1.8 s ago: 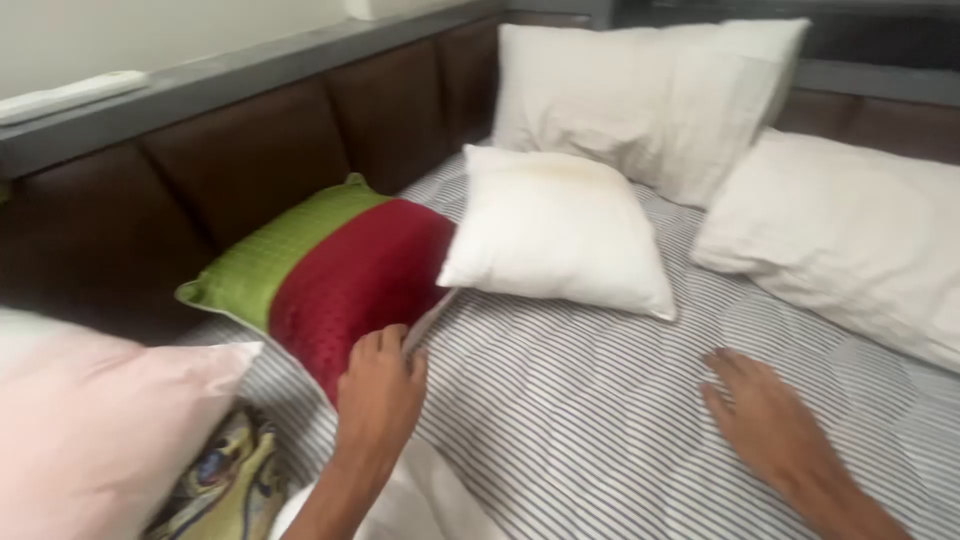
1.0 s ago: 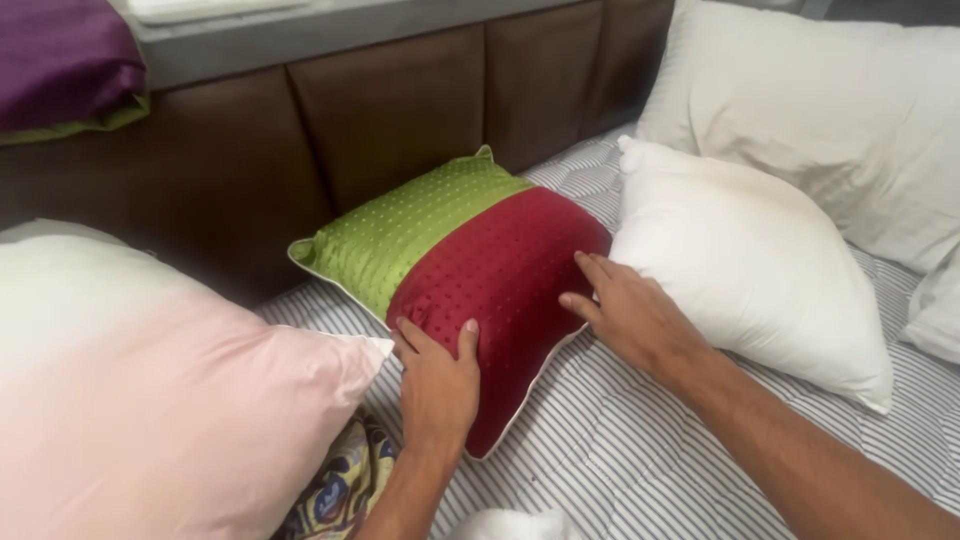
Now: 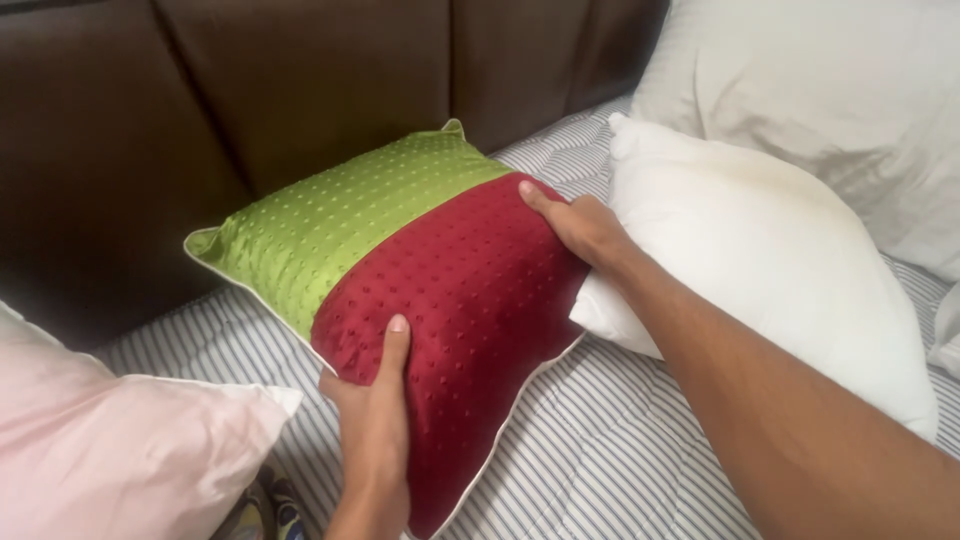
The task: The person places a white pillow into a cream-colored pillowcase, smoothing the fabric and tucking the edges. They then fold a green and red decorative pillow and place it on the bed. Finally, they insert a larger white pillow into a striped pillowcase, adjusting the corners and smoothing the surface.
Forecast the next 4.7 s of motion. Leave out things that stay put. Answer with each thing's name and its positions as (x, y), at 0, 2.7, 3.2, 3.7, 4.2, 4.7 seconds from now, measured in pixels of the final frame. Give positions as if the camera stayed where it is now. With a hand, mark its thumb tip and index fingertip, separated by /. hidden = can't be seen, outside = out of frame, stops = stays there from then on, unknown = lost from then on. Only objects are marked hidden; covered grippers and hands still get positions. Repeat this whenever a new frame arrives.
green and red cushion cover with cream satin back: (413, 285) outside outside outside outside outside
left hand: (395, 317)/(331, 361) outside outside outside outside outside

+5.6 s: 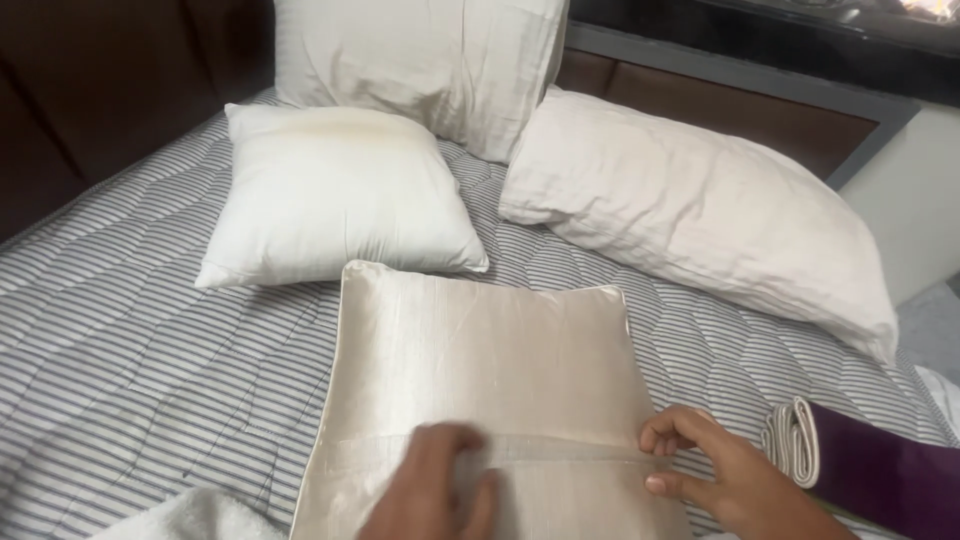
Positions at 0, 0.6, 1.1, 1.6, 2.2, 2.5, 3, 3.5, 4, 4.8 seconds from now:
green and red cushion cover with cream satin back: (487, 420) (513, 427) (513, 428) (504, 423) (513, 421) (527, 419) (529, 427) (528, 434) (541, 447) (532, 437)
left hand: (487, 480)/(472, 440) (605, 487)/(602, 471) (606, 479)/(596, 475) (663, 478)/(651, 473) (681, 454)/(660, 458) (687, 453)/(662, 455) (667, 446)/(640, 445) (633, 444)/(608, 442) (560, 436)/(538, 433) (400, 420)/(378, 431)
right hand: (638, 475)/(641, 447) (675, 497)/(682, 492) (667, 469)/(669, 483) (671, 480)/(662, 478) (695, 462)/(676, 456) (694, 459)/(674, 471) stops

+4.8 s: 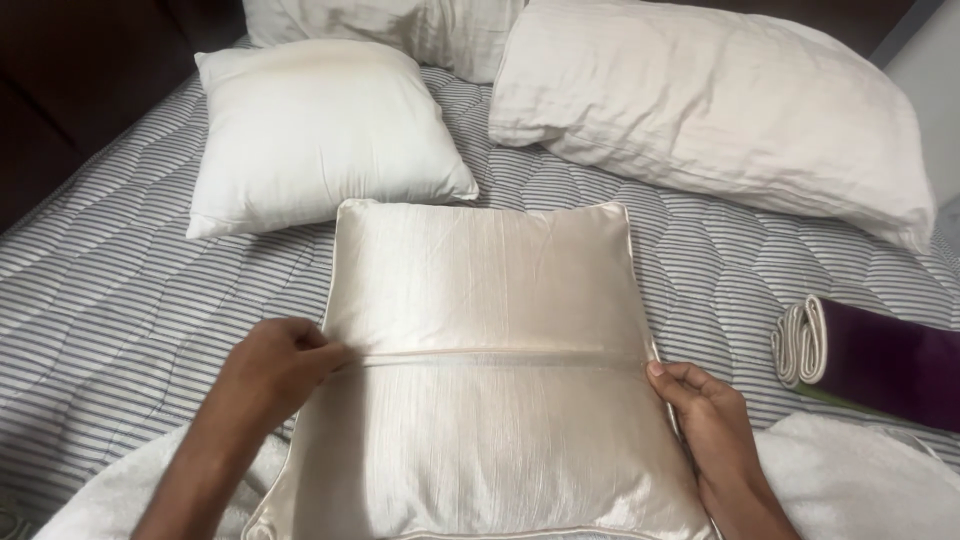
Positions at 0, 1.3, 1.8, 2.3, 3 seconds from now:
green and red cushion cover with cream satin back: (487, 360) (473, 350) (486, 323) (472, 292) (465, 298)
white square pillow insert: hidden hidden (507, 403) (473, 384) (449, 377)
left hand: (348, 353)/(331, 366) (306, 415)/(299, 415) (319, 433)/(318, 422) (397, 464)/(302, 416) (385, 471)/(306, 410)
right hand: (654, 369)/(642, 380) (521, 371)/(505, 335) (437, 452)/(419, 429) (406, 442)/(409, 394) (376, 440)/(390, 432)

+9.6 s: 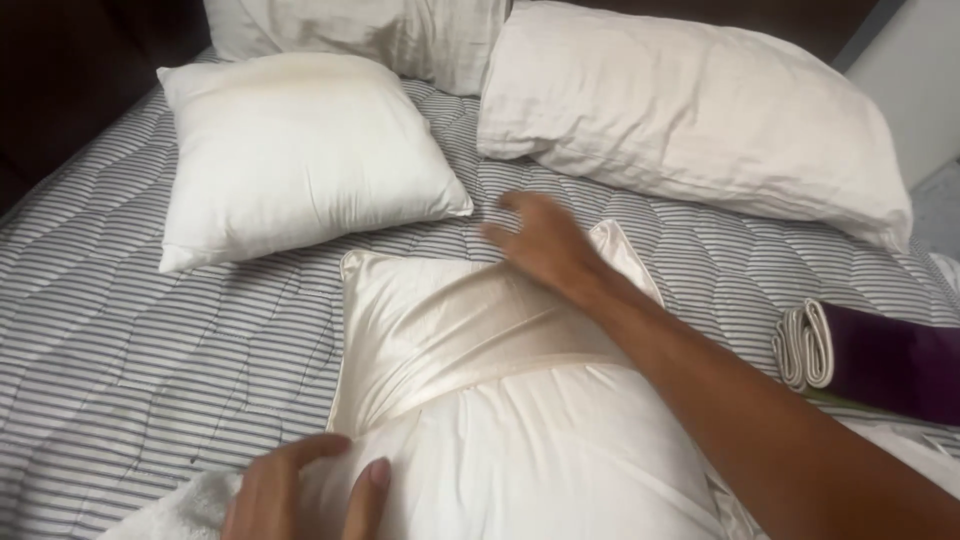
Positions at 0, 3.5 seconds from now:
green and red cushion cover with cream satin back: (480, 322) (462, 304)
right hand: (486, 226)/(504, 205) (538, 327)/(548, 324)

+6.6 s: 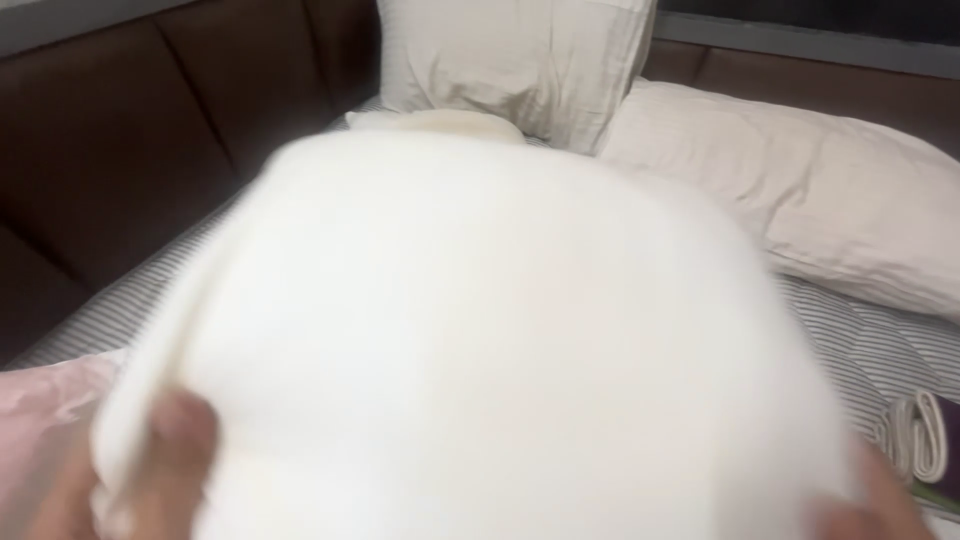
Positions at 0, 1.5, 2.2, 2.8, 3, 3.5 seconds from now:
green and red cushion cover with cream satin back: hidden (487, 315) (487, 315) (557, 362) (571, 370) (643, 183)
white square pillow insert: (473, 353) (204, 284) (180, 285) (228, 287) stops
left hand: (83, 393)/(94, 418) (89, 358)/(64, 375) (195, 320)/(112, 339) (439, 433)/(408, 438) (449, 430)/(433, 437) (425, 81)/(433, 88)
right hand: (772, 462)/(778, 412) (245, 248)/(291, 201) (339, 254)/(364, 199) (691, 388)/(721, 387) (688, 428)/(702, 447) (867, 120)/(852, 125)

